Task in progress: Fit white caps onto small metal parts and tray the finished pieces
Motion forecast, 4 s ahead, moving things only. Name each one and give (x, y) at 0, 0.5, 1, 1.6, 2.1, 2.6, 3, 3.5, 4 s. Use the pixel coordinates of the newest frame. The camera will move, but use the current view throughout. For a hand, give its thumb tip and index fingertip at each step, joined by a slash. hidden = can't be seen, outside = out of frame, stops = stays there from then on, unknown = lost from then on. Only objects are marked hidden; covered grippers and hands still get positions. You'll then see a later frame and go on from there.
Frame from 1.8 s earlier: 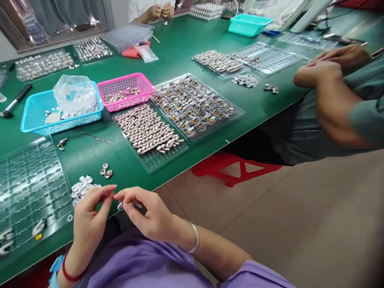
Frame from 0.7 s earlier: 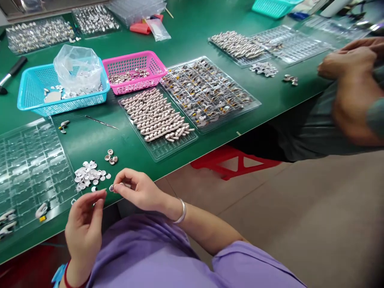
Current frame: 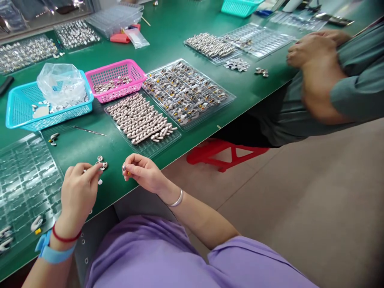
white clip earbud with yellow tab: (126, 170) (116, 171) (104, 216) (108, 215) (109, 216) (109, 218) (108, 214) (109, 218) (107, 219)
small round metal-lined cap: (103, 167) (105, 166) (96, 205) (97, 219) (98, 220) (99, 220) (98, 222) (99, 228) (100, 225)
left hand: (100, 171)/(103, 168) (106, 168)/(104, 169) (101, 209)/(100, 201) (103, 225)/(97, 218) (101, 229)/(97, 221) (99, 228)/(96, 222) (99, 231)/(96, 225) (97, 233)/(99, 230) (103, 228)/(101, 225)
right hand: (127, 166)/(128, 167) (114, 172)/(118, 172) (109, 217)/(110, 221) (103, 220)/(105, 222) (104, 221)/(105, 224) (103, 222)/(107, 225) (101, 224)/(104, 221) (95, 236)/(103, 224) (94, 229)/(105, 221)

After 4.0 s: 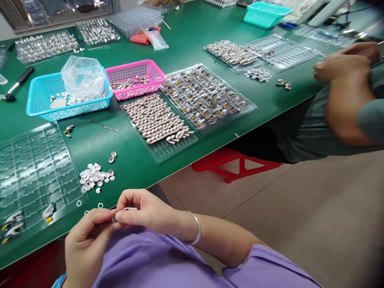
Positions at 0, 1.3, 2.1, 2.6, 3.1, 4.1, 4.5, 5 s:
white clip earbud with yellow tab: (121, 214) (126, 220) (124, 219) (121, 213) (121, 217) (125, 225) (124, 221) (121, 217)
left hand: (115, 223)/(115, 219) (125, 221)/(125, 221) (123, 218)/(125, 215) (116, 221)/(112, 212) (119, 221)/(117, 224) (123, 224)/(124, 224) (119, 226)/(123, 218) (119, 224)/(121, 218)
right hand: (111, 222)/(119, 215) (128, 223)/(119, 220) (129, 221)/(121, 222) (124, 230)/(122, 210) (120, 236)/(122, 215) (118, 238)/(118, 224) (125, 227)/(122, 223) (126, 219)/(118, 220)

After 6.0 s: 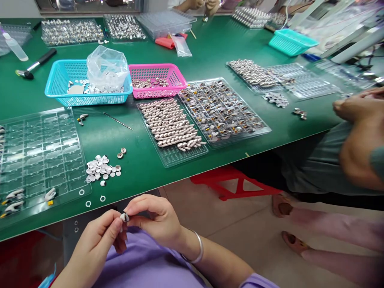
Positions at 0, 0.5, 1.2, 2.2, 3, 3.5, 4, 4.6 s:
white clip earbud with yellow tab: (124, 218) (126, 221) (125, 223) (124, 226) (125, 231) (124, 235) (125, 239) (125, 231)
left hand: (124, 220)/(126, 239) (126, 221)/(125, 248) (124, 226)/(121, 253) (125, 229)/(122, 253) (126, 234)/(124, 258) (126, 239)/(125, 263) unknown
right hand: (125, 224)/(126, 218) (131, 226)/(127, 221) (129, 229)/(127, 225) (129, 232)/(123, 231) (133, 231)/(127, 240) (132, 233)/(127, 246) (130, 228)/(134, 248) (126, 228)/(127, 234)

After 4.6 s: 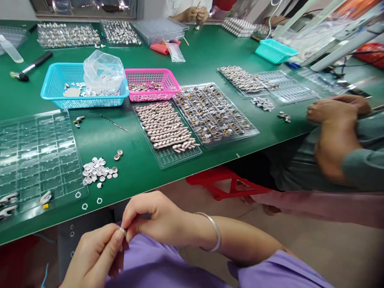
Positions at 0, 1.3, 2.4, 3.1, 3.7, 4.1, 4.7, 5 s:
white clip earbud with yellow tab: (122, 233) (120, 236) (121, 239) (121, 243) (120, 246) (120, 247) (122, 239) (122, 240)
right hand: (124, 230)/(124, 236) (129, 230)/(114, 235) (131, 235)/(116, 238) (125, 240)/(115, 240) (126, 241)/(113, 243) (128, 241)/(112, 245) (123, 242)/(119, 232) (121, 244)/(119, 232)

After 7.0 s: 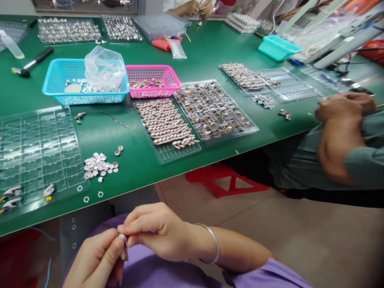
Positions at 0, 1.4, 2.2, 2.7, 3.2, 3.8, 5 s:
white clip earbud with yellow tab: (122, 240) (122, 247) (125, 251) (123, 234) (123, 237) (121, 242) (124, 245)
right hand: (127, 242)/(115, 237) (125, 250)/(126, 246) (136, 248)/(128, 259) (126, 238)/(126, 242) (125, 241)/(129, 248) (122, 250)/(128, 253) (134, 245)/(131, 261)

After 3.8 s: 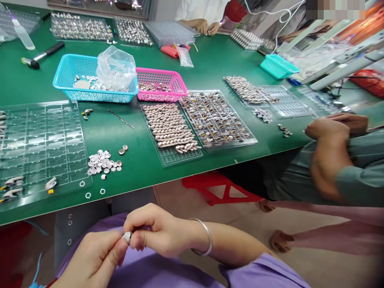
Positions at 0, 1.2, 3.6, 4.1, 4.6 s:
white clip earbud with yellow tab: (127, 238) (129, 241) hidden (3, 185) (3, 185)
white clip earbud with yellow tab: (51, 185) (51, 185) (51, 185) (50, 186) (99, 198)
small round white cap: (103, 177) (103, 177) (103, 177) (100, 179) (101, 191)
left hand: (130, 240)/(118, 271) (114, 237)/(126, 252) unknown
right hand: (126, 245)/(130, 249) (136, 242)/(133, 257) (143, 160)/(135, 159) (106, 182)/(98, 181) (105, 195)/(98, 192)

